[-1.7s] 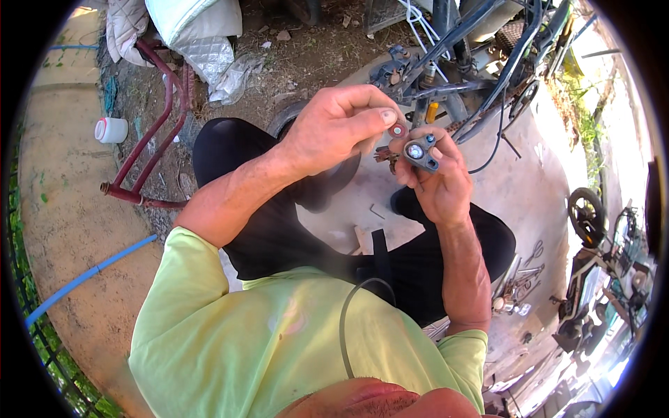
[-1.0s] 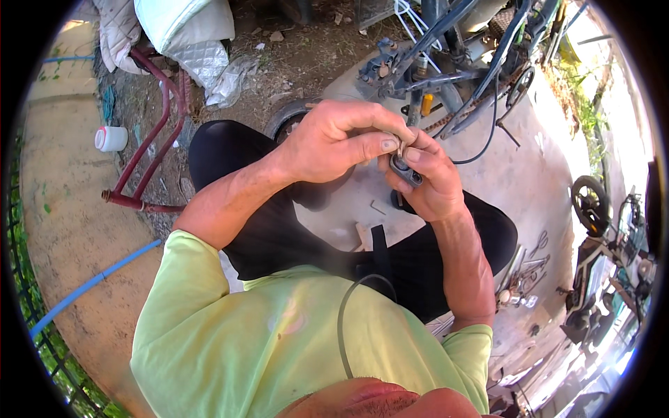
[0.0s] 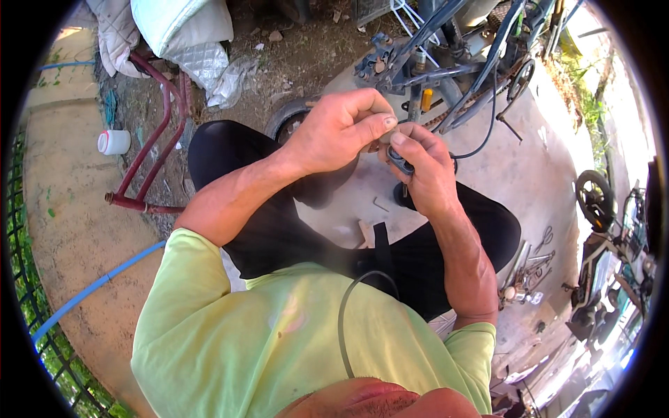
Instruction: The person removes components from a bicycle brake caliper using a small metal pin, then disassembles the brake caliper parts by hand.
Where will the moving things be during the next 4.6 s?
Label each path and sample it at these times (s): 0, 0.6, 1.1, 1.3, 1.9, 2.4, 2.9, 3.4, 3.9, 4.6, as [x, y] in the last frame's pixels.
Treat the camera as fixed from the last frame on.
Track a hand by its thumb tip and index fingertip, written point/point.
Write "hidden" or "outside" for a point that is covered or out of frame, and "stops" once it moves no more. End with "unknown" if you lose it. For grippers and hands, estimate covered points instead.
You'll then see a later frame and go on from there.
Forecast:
dark grey brake caliper half: [399, 161] [396, 164] [399, 168] [403, 168] [415, 160] [436, 136] [451, 156] [469, 142] [470, 155] [470, 135]
silver hex key: hidden hidden hidden hidden [418, 191] [431, 179] [441, 190] [439, 183] [442, 208] [461, 182]
small rusty brake pad: [388, 139] [383, 142] [388, 145] [392, 145] [402, 141] [428, 105] [444, 127] [454, 115] [458, 139] [457, 129]
small worn brake pad: hidden hidden hidden [381, 66] [370, 66] [373, 77] [423, 104] [440, 117] hidden hidden
left hand: [394, 120]/[394, 125] [384, 72]/[372, 53] [383, 70]/[379, 59] [381, 58]/[373, 62] [363, 57]/[372, 51] [368, 60]/[375, 73] [421, 94]/[423, 100] [445, 106]/[461, 90] [454, 136]/[458, 131] [462, 111]/[462, 107]
right hand: [397, 134]/[386, 142] [390, 140]/[380, 145] [395, 145]/[384, 150] [398, 144]/[390, 150] [414, 137]/[402, 139] [440, 112]/[423, 112] [453, 131]/[441, 131] [473, 117]/[457, 123] [469, 132]/[463, 150] [476, 131]/[448, 122]

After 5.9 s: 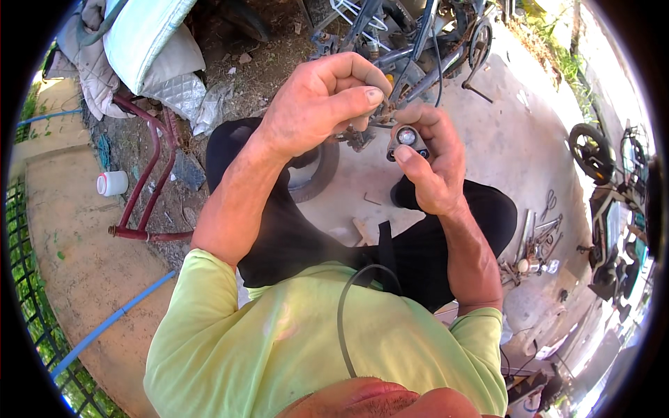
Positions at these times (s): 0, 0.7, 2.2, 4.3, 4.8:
dark grey brake caliper half: [407, 142] [404, 137] [406, 137] [396, 139] [386, 146]
small rusty brake pad: [386, 100] [373, 98] [389, 115] hidden hidden
left hand: [378, 95]/[387, 89] [359, 86]/[382, 92] [377, 100]/[381, 107] [390, 129]/[400, 135] [388, 114]/[394, 140]
right hand: [402, 153]/[401, 116] [394, 148]/[399, 115] [394, 148]/[405, 110] [399, 142]/[408, 122] [391, 143]/[398, 130]

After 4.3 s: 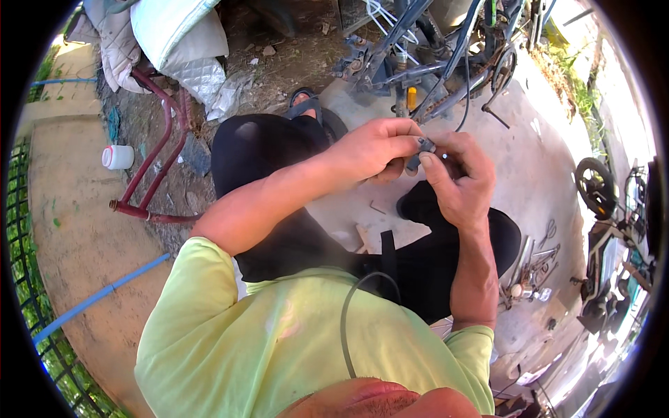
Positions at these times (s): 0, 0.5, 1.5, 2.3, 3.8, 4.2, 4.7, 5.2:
dark grey brake caliper half: [420, 153] [408, 158] [380, 118] [374, 118] [397, 130] [384, 131] [369, 133] [374, 127]
silver hex key: hidden hidden [421, 155] [429, 141] [402, 150] [399, 143] [400, 144] [400, 134]
left hand: [415, 142]/[423, 149] [415, 128]/[417, 153] [365, 87]/[398, 108] [374, 80]/[393, 113] [404, 117]/[388, 129] [400, 117]/[385, 136] [386, 103]/[382, 136] [392, 99]/[376, 122]
right hand: [423, 156]/[434, 138] [414, 155]/[422, 143] [442, 124]/[426, 111] [432, 128]/[420, 114] [396, 150]/[412, 103] [407, 141]/[413, 114] [414, 152]/[413, 140] [418, 142]/[404, 140]

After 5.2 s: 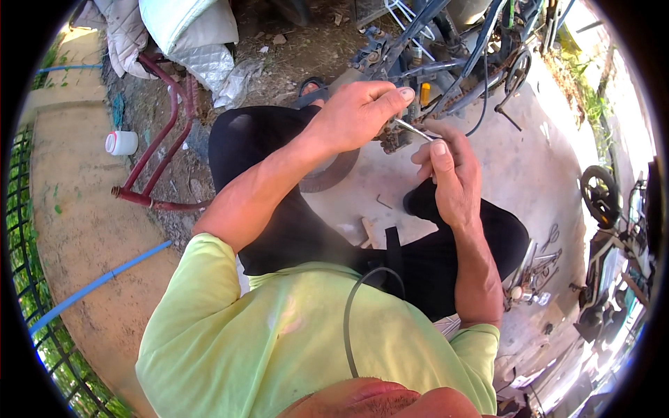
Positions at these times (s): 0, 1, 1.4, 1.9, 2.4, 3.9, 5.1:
dark grey brake caliper half: [391, 122] [398, 120] [401, 119] [404, 135] [408, 148] [396, 119] [401, 133]
silver hex key: [417, 131] [417, 132] hidden hidden hidden [429, 160] hidden
left hand: [411, 94]/[393, 117] [408, 100]/[391, 119] [416, 137]/[405, 112] [419, 153]/[413, 121] [420, 163]/[411, 132] [411, 132]/[397, 107] [412, 148]/[403, 119]
right hand: [436, 140]/[420, 138] [429, 147]/[432, 144] [439, 139]/[426, 162] [431, 144]/[416, 152] [434, 150]/[428, 172] [417, 154]/[421, 140] [430, 154]/[411, 164]

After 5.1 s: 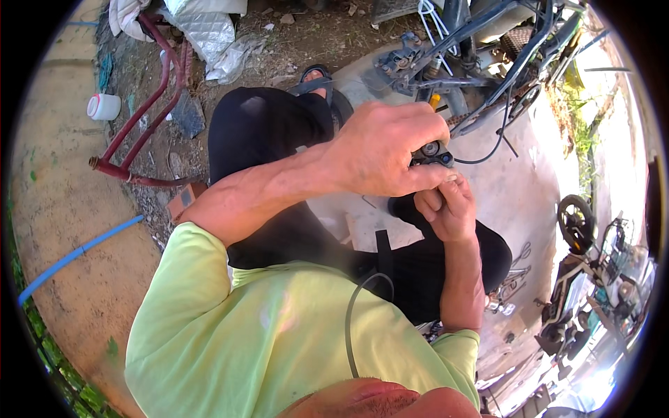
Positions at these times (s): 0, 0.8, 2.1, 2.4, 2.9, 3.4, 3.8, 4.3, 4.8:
dark grey brake caliper half: [432, 154] [437, 167] [458, 169] [457, 169] [456, 171] [457, 173] [457, 171] [456, 166] hidden
left hand: [438, 170]/[437, 141] [442, 176]/[441, 149] [467, 182]/[464, 156] [464, 185]/[464, 156] [460, 185]/[461, 159] [464, 190]/[460, 161] [462, 190]/[457, 160] [463, 184]/[459, 157] [469, 134]/[461, 139]
right hand: [446, 174]/[425, 180] [445, 168]/[431, 173] [481, 176]/[456, 192] [479, 177]/[455, 193] [481, 177]/[458, 193] [477, 173]/[457, 194] [480, 175]/[462, 189] [475, 172]/[458, 167] [479, 182]/[472, 170]

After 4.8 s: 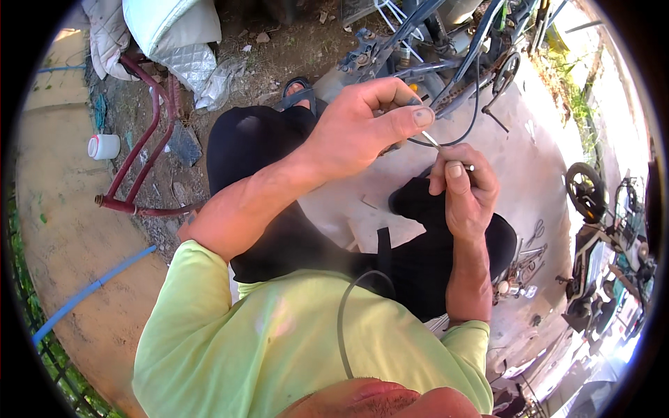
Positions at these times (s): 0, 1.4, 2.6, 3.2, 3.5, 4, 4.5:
dark grey brake caliper half: hidden [403, 129] [411, 157] [420, 153] [424, 156] stops
silver hex key: [436, 144] [438, 146] [429, 205] [439, 201] stops
left hand: [424, 114]/[422, 121] [415, 101]/[416, 120] [419, 170]/[416, 145] [423, 125]/[426, 139] [428, 140]/[420, 138] [416, 148]/[417, 138] [413, 156]/[424, 145]
right hand: [453, 162]/[444, 151] [462, 169]/[468, 161] [434, 149]/[416, 164] [444, 152]/[425, 152] stops

